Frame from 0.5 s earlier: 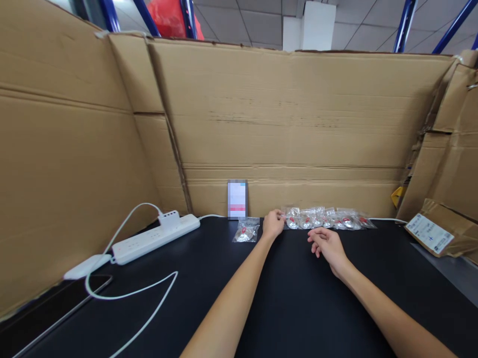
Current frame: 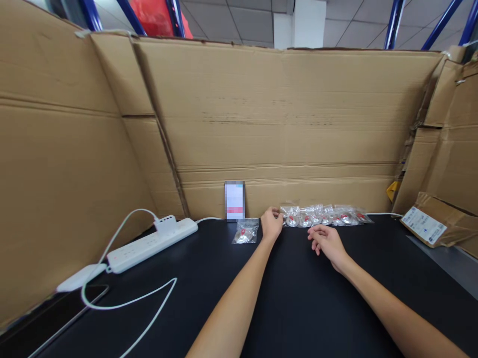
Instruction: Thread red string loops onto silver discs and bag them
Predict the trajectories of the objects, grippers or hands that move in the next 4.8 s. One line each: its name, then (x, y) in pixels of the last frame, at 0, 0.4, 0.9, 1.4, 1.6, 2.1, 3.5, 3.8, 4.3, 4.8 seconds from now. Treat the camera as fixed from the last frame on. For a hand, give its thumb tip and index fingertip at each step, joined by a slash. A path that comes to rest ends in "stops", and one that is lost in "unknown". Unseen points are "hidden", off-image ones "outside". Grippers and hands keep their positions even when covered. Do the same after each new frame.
small clear zip bag: (245, 232) (245, 232) (254, 233) (280, 250) (280, 252) (288, 241) (280, 261) (267, 245) (232, 246) (232, 246)
silver disc: (243, 236) (246, 235) (249, 235) (279, 248) (279, 253) (279, 240) (288, 259) (298, 243) (297, 251) (295, 252)
left hand: (280, 214)/(279, 211) (270, 222)/(271, 222) (255, 236)/(248, 235) (291, 247)/(293, 242) (292, 249)/(294, 245) (288, 239)/(282, 240) (291, 245)/(288, 250) (265, 232)/(264, 238) (273, 237)/(274, 230) (297, 260)/(296, 255)
right hand: (309, 232)/(309, 233) (310, 234)/(310, 236) (305, 240)/(304, 243) (295, 248)/(291, 240) (295, 247)/(291, 247) (308, 237)/(308, 247) (294, 254)/(294, 257) (301, 238)/(304, 245) (298, 242)/(303, 250) (296, 243)/(303, 252)

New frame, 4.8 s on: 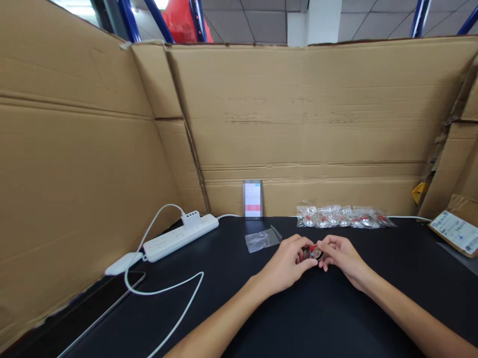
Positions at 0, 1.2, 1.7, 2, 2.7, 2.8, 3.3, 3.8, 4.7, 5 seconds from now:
silver disc: (314, 252) (315, 252) (321, 258) (322, 256) (319, 258) stops
red string loop: hidden hidden hidden hidden hidden hidden (324, 242) (324, 240) (317, 244) (312, 247)
left hand: (317, 260)/(316, 254) (312, 250)/(315, 248) (296, 248)/(299, 246) (312, 258)/(314, 245) (316, 264)/(319, 256) (315, 264)/(318, 256) (317, 265)/(316, 263) (301, 249)/(305, 243) (305, 245)/(303, 244) (316, 248)/(314, 248)
right hand: (317, 243)/(322, 252) (315, 256)/(313, 259) (325, 246)/(318, 252) (318, 254)/(314, 258) (322, 254)/(319, 259) (321, 253)/(319, 258) (325, 242)/(324, 244) (331, 243)/(326, 241) (320, 245)/(313, 244) (319, 248)/(312, 250)

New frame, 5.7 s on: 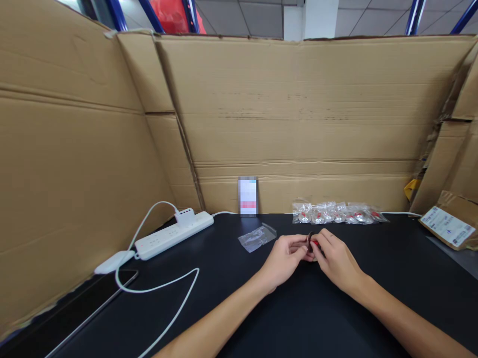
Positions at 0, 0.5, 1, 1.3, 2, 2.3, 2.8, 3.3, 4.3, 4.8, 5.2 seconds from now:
silver disc: (309, 242) (304, 239) (310, 243) (309, 244) (312, 241) (308, 244) (291, 245) (291, 247) hidden hidden (290, 242)
silver disc: (311, 256) (311, 256) (311, 256) (311, 256) (311, 256) (311, 256) (311, 256) (311, 256) (303, 245) (308, 244) (310, 244)
red string loop: (314, 243) (306, 242) (309, 243) (304, 240) (310, 238) (307, 244) (290, 246) (291, 248) hidden hidden hidden
left hand: (316, 248)/(320, 243) (308, 240)/(305, 238) (310, 244)/(305, 246) (304, 241)/(301, 243) (309, 239)/(310, 240) (309, 245)/(308, 247) (290, 245)/(290, 246) (288, 240)/(291, 238) (302, 248)/(307, 243) (309, 245)/(310, 243) (312, 244)/(312, 243)
right hand: (315, 244)/(311, 247) (309, 251)/(301, 241) (307, 254)/(302, 231) (306, 255)/(304, 241) (311, 239)/(310, 237) (308, 242)/(304, 239) (321, 242)/(319, 242) (321, 238)/(318, 240) (312, 247)/(311, 251) stops

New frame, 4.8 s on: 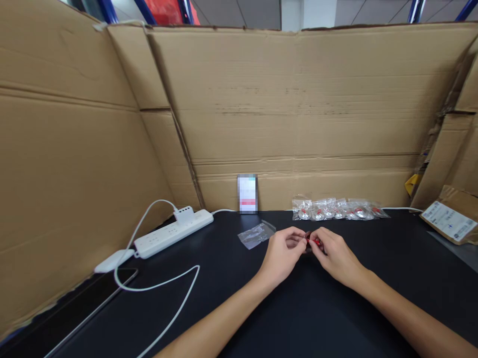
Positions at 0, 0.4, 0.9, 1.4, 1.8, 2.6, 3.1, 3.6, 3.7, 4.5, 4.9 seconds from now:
silver disc: hidden (289, 238) (289, 238) hidden hidden hidden (291, 243) (294, 241) (296, 239) (301, 237) (302, 237)
silver disc: (308, 240) (309, 240) (314, 239) (309, 241) (305, 237) (309, 241) (316, 234) (315, 232) (311, 227) (307, 232) (307, 235)
red string loop: (317, 241) (317, 241) (313, 244) (309, 246) (310, 240) (306, 243) (312, 234) (315, 233) (313, 228) (308, 228) (307, 233)
left hand: (309, 241)/(310, 239) (312, 240)/(312, 239) (313, 247)/(323, 236) (305, 243)/(313, 247) (307, 241)/(301, 239) (305, 236)/(296, 238) (291, 242)/(292, 238) (297, 240)/(293, 238) (300, 237)/(296, 238) (308, 236)/(309, 237) (309, 237)/(309, 238)
right hand: (312, 241)/(312, 247) (314, 241)/(312, 247) (310, 235)/(314, 243) (306, 242)/(311, 249) (309, 243)/(306, 243) (309, 243)/(305, 240) (312, 234)/(311, 234) (313, 229)/(310, 230) (316, 228)/(309, 222) (310, 243)/(300, 233) (310, 241)/(303, 226)

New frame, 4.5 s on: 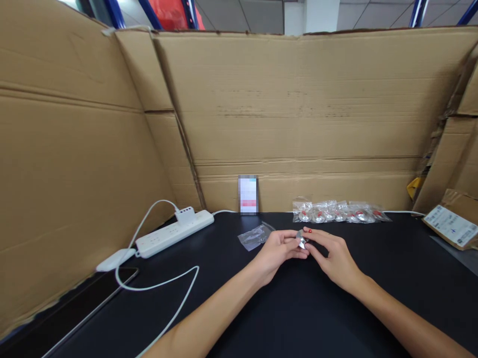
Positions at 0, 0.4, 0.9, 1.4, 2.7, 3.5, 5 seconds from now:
silver disc: (306, 235) (306, 238) (305, 244) (303, 244) (306, 244) stops
red string loop: (308, 231) (307, 235) (308, 239) (308, 244) (310, 242) stops
right hand: (309, 246)/(300, 235) (310, 244)/(303, 228) (309, 242)/(310, 245) (311, 243)/(309, 247) (311, 241)/(314, 239) (313, 245)/(311, 235) (310, 242)/(314, 240)

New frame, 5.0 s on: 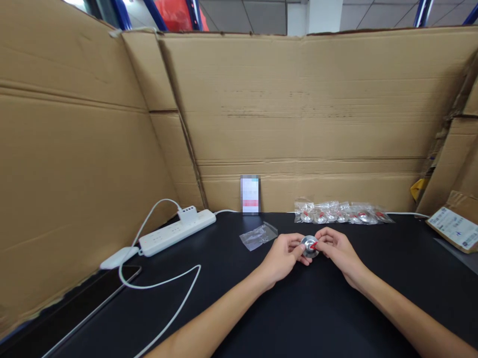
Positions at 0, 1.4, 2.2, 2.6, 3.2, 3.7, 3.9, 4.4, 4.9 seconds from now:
small clear zip bag: (258, 236) (264, 235) (296, 240) (295, 238) (300, 247) (299, 248) (299, 245) (301, 243) (307, 250)
silver disc: (309, 247) (313, 242) (314, 239) (313, 238) (307, 244) (296, 249) (294, 247) (298, 249) (309, 259)
silver disc: (309, 247) (313, 242) (314, 239) (313, 238) (307, 244) (296, 249) (294, 247) (298, 249) (309, 259)
red string loop: (314, 246) (316, 241) (317, 239) (316, 238) (309, 244) (305, 245) (304, 245) (300, 246) (309, 255)
left hand: (314, 244)/(315, 246) (265, 222)/(263, 222) (298, 233)/(297, 234) (297, 228)/(295, 230) (307, 245)/(308, 234) (309, 243)/(307, 236) (307, 239)/(305, 233) (305, 236)/(306, 231) (305, 233)/(307, 239)
right hand: (312, 243)/(316, 241) (318, 238)/(326, 236) (318, 240)/(326, 237) (318, 235)/(329, 235) (312, 241)/(319, 240) (310, 245)/(305, 245) (312, 242)/(304, 240) (313, 237)/(314, 242) (317, 235)/(315, 234)

